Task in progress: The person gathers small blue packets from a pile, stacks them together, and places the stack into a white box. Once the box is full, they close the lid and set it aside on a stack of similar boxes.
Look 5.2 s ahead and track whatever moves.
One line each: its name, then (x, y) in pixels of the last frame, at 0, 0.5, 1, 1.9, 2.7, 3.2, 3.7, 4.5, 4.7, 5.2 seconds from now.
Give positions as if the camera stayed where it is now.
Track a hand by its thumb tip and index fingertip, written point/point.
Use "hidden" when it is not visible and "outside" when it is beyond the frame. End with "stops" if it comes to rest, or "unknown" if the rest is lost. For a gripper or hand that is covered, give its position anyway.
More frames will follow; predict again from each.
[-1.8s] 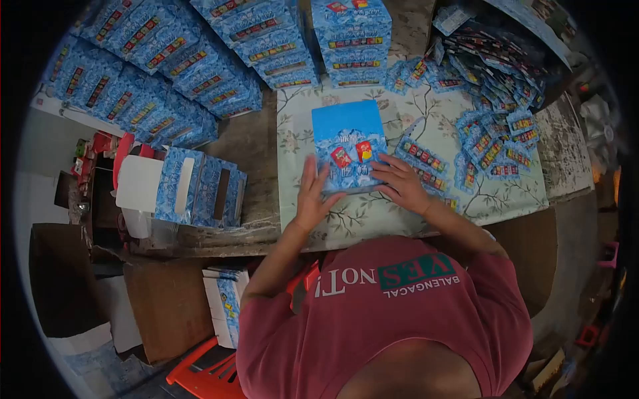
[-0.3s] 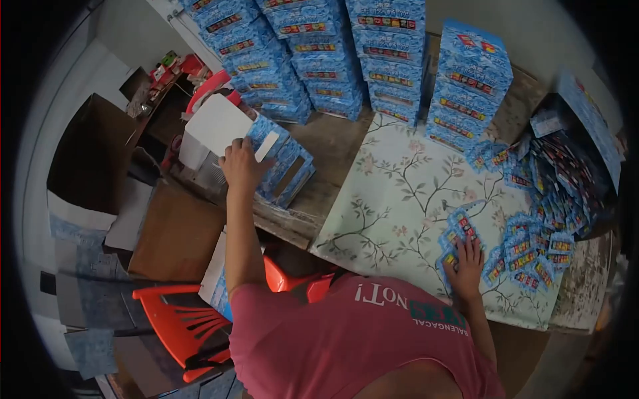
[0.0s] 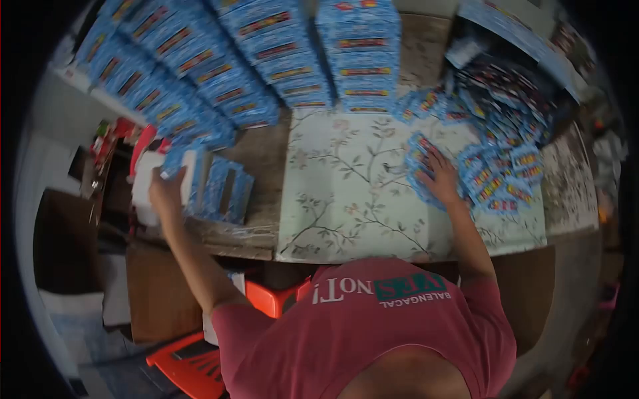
blue display box, white inside: (180, 182) (317, 164) (312, 163) stops
stack of small blue packets: (427, 170) (428, 180) (423, 191) (417, 187) (405, 179) (411, 194) (417, 206) (419, 204) (425, 210) (430, 189)
left hand: (185, 169)/(165, 170) (321, 198)/(320, 188) (410, 197)/(403, 192) (416, 175)/(415, 172) (389, 192)/(391, 176) (390, 213)/(397, 200) (403, 213)/(405, 177) (404, 221)/(399, 198) (409, 223)/(406, 199) (426, 206)/(420, 185)
right hand: (419, 176)/(429, 155) (428, 179)/(437, 161) (427, 184)/(440, 175) (423, 177)/(430, 185) (408, 98)/(412, 89) (422, 182)/(427, 170) (419, 196)/(417, 189) (460, 185)/(459, 183) (453, 195)/(453, 190) (434, 205)/(431, 199)

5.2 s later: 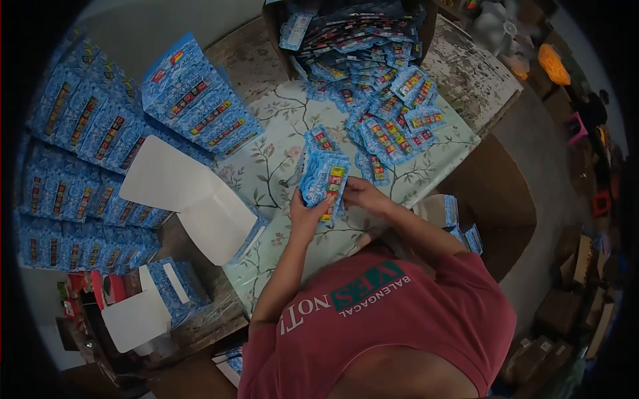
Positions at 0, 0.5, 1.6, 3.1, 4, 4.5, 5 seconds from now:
stack of small blue packets: (323, 182) (314, 197) (311, 196) (300, 172) (238, 228) (234, 224) (234, 224)
left hand: (331, 198)/(316, 183) (306, 216)/(300, 193) (308, 218)/(293, 184) (232, 229)/(193, 231) (204, 244)/(204, 236) (201, 242)/(195, 238) (354, 167)/(332, 140)
right hand: (342, 190)/(336, 185) (358, 170)/(365, 156) (305, 170)/(303, 161) (322, 191)/(311, 157) (207, 236)/(219, 219) (352, 98)/(357, 86) (381, 126)/(392, 116)

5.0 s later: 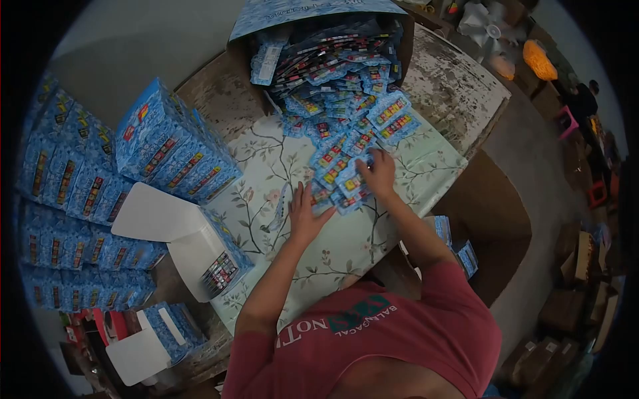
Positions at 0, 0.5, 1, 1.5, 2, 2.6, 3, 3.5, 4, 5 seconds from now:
stack of small blue packets: (347, 190) (346, 187) (314, 219) (316, 245) (315, 253) (326, 258) (324, 253) (324, 251) (327, 266) (328, 267)
left hand: (332, 210)/(308, 183) (352, 202)/(334, 173) (295, 229)/(287, 211) (307, 272)/(307, 265) (307, 268)/(290, 246) (318, 277)/(308, 252) (323, 276)/(313, 255) (315, 270)/(303, 245) (323, 281)/(311, 256) (320, 289)/(306, 257)
right hand: (360, 162)/(371, 150) (378, 117)/(390, 116) (378, 135)/(380, 134) (337, 234)/(331, 221) (331, 236)/(329, 230) (337, 164)/(337, 150) (298, 175)/(300, 162) (312, 159)/(318, 160) (294, 208)/(294, 201) (310, 222)/(310, 212)

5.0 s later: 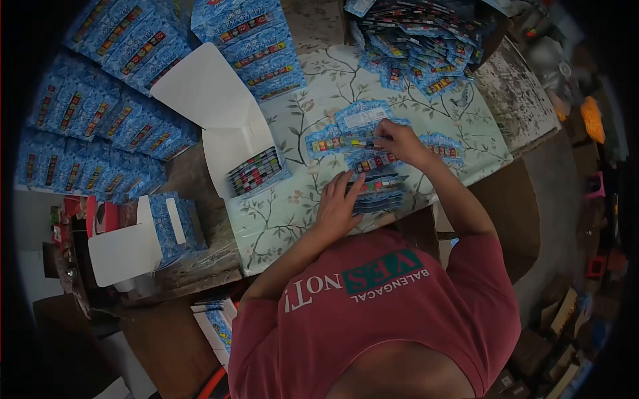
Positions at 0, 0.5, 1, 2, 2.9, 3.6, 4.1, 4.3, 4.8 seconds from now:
stack of small blue packets: (377, 195) (370, 180) (218, 124) (247, 150) stops
stack of small blue packets: hidden hidden hidden hidden (341, 135) (332, 164) (367, 178) (370, 167) (377, 170)
left hand: (360, 216)/(363, 175) (376, 199)/(347, 154) (262, 176)/(252, 165) (325, 174)/(318, 153) (339, 148)/(321, 129) (327, 163)/(326, 156) (365, 174)/(363, 166) (367, 170)/(365, 161) (360, 176)/(358, 168)
right hand: (374, 145)/(376, 136) (383, 202)/(379, 163) (238, 142)/(239, 99) (345, 112)/(343, 91) (421, 149)/(428, 144) (392, 164)/(401, 149) (391, 130)/(399, 119) (381, 138)/(387, 131) (428, 148)/(435, 140)

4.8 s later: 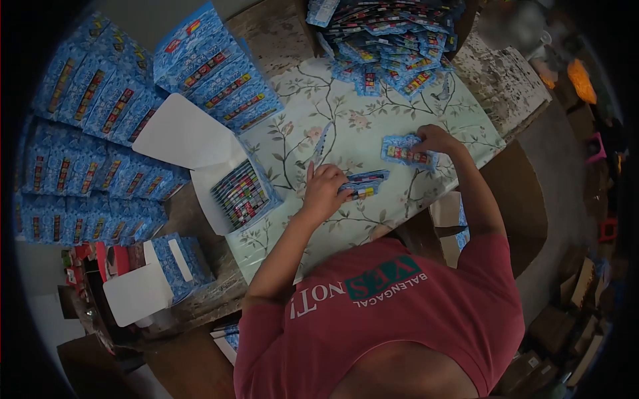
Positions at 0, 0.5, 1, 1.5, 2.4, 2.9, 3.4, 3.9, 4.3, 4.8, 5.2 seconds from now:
blue display box, white inside: (235, 193) (235, 193) (236, 192) (238, 185) (292, 174) (298, 173) (295, 174) (297, 174) (297, 174) (290, 173) (290, 176)
stack of small blue packets: (235, 184) (235, 184) (237, 182) (292, 175) (292, 175) (292, 175) (292, 175) (292, 175) hidden hidden hidden
stack of small blue packets: (363, 185) (348, 183) (208, 156) (281, 147) (281, 147) (281, 147) (281, 147) (281, 147) hidden hidden hidden
left hand: (346, 194)/(343, 186) (352, 191)/(317, 168) (234, 184)/(221, 175) (211, 205)/(208, 203) (256, 189)/(243, 180) (263, 148)/(263, 146) (256, 155)/(253, 155) (254, 160)/(251, 152) (247, 163)/(244, 150) (297, 226)/(291, 203) (295, 228)/(288, 205)
right hand: (413, 151)/(421, 141) (365, 200)/(360, 173) (226, 166)/(214, 135) (245, 164)/(258, 157) (315, 144)/(330, 148) (299, 136)/(308, 126) (303, 138)/(309, 116) (312, 123)/(311, 116) (309, 128)/(301, 124) (324, 213)/(309, 192) (326, 215)/(311, 203)

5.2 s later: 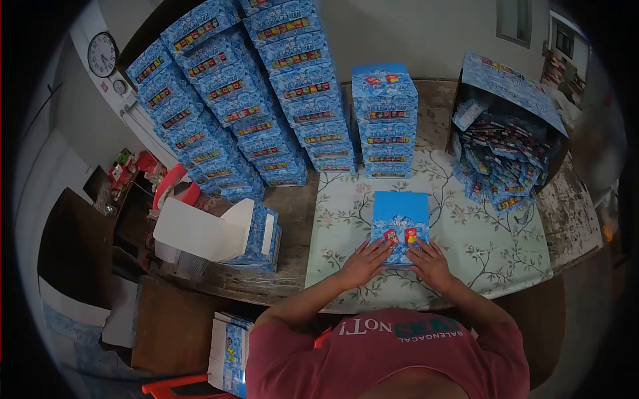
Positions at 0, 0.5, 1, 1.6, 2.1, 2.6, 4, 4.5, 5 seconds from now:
blue display box, white inside: (400, 227) (414, 216) (379, 66) (377, 72) stops
blue display box, white inside: (250, 233) (250, 233) (250, 233) (252, 229) (322, 214) (361, 216) (350, 225) stops
left hand: (383, 267)/(391, 246) (399, 254)/(379, 209) (370, 76)/(349, 56) (256, 239)/(245, 234) (345, 250)/(344, 251) (364, 231)/(371, 214) (455, 234)/(454, 233) (447, 246)/(437, 214) (437, 258)/(447, 228)
right hand: (412, 268)/(409, 253) (435, 247)/(436, 230) (406, 58)/(410, 64) (455, 193)/(453, 189) (467, 210)/(466, 206) (507, 171)/(510, 184) (467, 237)/(470, 235) (441, 252)/(440, 251) (452, 197)/(461, 191)

